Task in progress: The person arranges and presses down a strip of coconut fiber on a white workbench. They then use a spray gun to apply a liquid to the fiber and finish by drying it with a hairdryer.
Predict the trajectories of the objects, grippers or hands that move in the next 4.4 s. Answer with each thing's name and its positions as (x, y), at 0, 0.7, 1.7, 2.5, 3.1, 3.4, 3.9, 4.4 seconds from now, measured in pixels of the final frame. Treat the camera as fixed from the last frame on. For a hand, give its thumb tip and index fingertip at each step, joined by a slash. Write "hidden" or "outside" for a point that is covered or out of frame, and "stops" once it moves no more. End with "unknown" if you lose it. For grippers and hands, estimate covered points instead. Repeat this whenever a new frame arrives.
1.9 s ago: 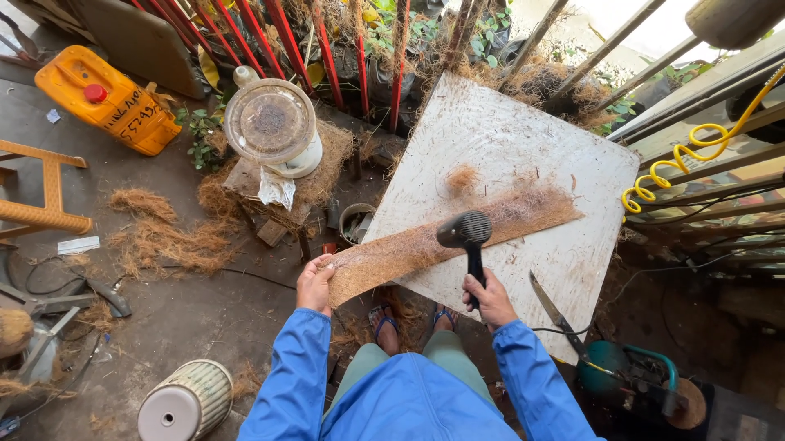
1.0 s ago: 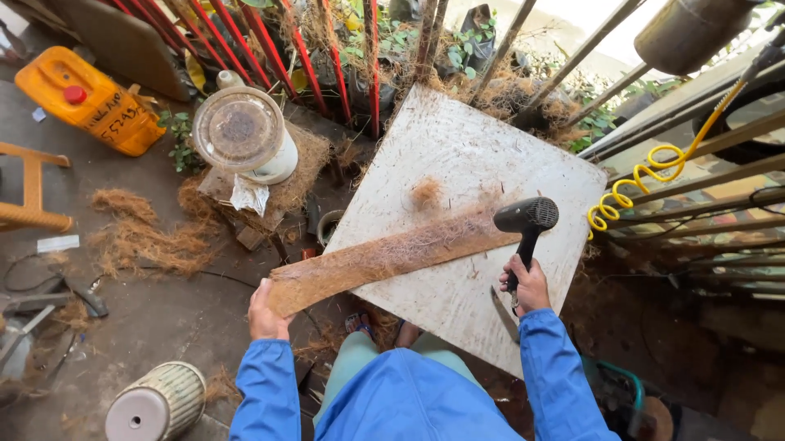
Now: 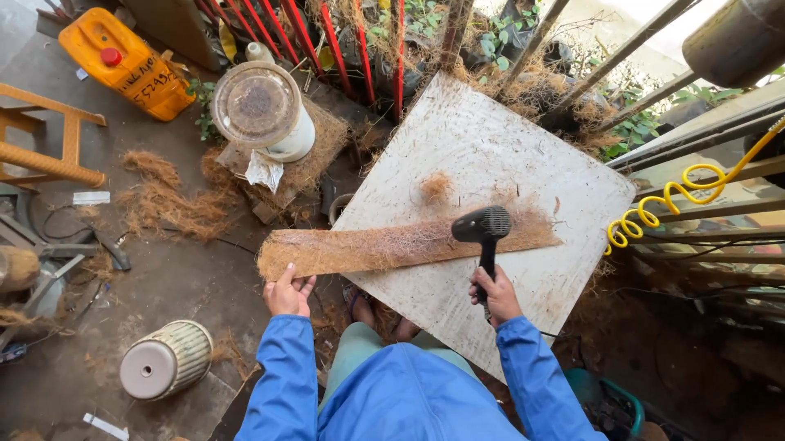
black hairdryer: (485, 229) (413, 234) (512, 232) (419, 239) (527, 225) (516, 231) (422, 246) (481, 229)
right hand: (478, 267)/(479, 273) (421, 277)/(422, 280) (503, 268)/(503, 275) (427, 282)/(429, 283) (515, 263)/(515, 270) (506, 267)/(506, 275) (430, 290)/(433, 291) (478, 270)/(480, 274)

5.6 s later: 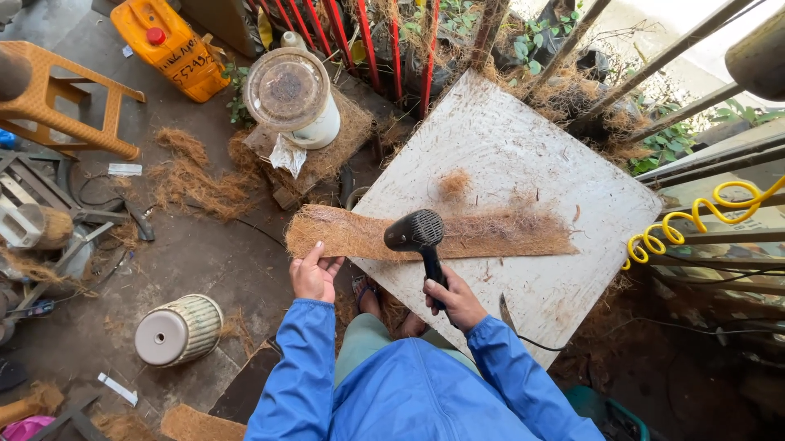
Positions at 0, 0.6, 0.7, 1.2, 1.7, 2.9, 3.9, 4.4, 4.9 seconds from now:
black hairdryer: (418, 235) (531, 226) (548, 227) (533, 229) (531, 228) (563, 229) (474, 229) (508, 228) (511, 230)
right hand: (425, 280)/(427, 282) (517, 262)/(516, 269) (529, 260)/(528, 267) (518, 264)/(518, 271) (515, 261)/(515, 269) (540, 258)/(539, 267) (467, 269)/(469, 274) (493, 262)/(496, 269) (496, 265)/(499, 273)

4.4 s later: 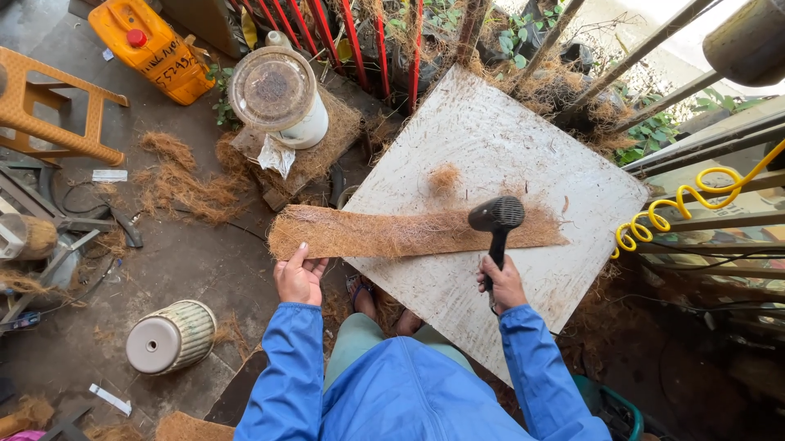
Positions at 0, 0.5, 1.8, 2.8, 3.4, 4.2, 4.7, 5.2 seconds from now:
black hairdryer: (498, 219) (501, 222) (436, 227) (431, 229) (418, 229) (464, 222) (534, 217) (517, 222)
right hand: (485, 254)/(488, 261) (487, 257)/(490, 264) (434, 268)/(440, 273) (429, 271)/(434, 274) (418, 272)/(423, 274) (459, 263)/(463, 267) (519, 252)/(521, 259) (503, 257)/(505, 262)

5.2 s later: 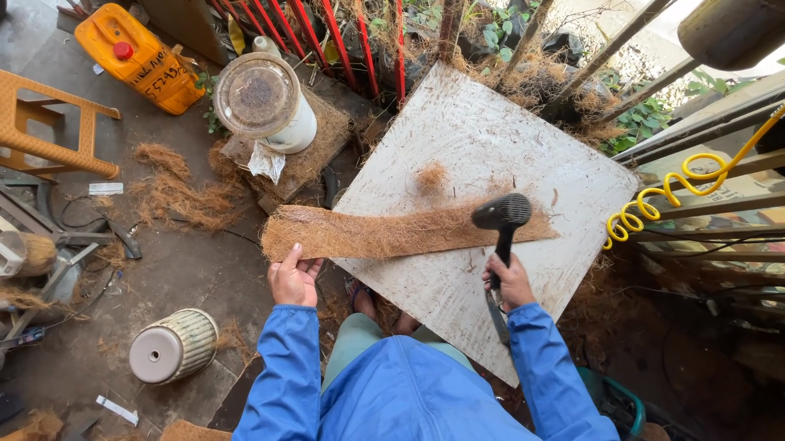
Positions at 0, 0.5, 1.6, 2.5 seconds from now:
black hairdryer: (504, 217) (420, 226) (374, 210) (376, 208)
left hand: (300, 244)/(292, 250) (301, 246)/(294, 251) (314, 249)/(309, 249) (314, 244)/(306, 257)
right hand: (492, 252)/(494, 258) (421, 269)/(426, 270) (389, 265)/(386, 262) (388, 259)/(388, 258)

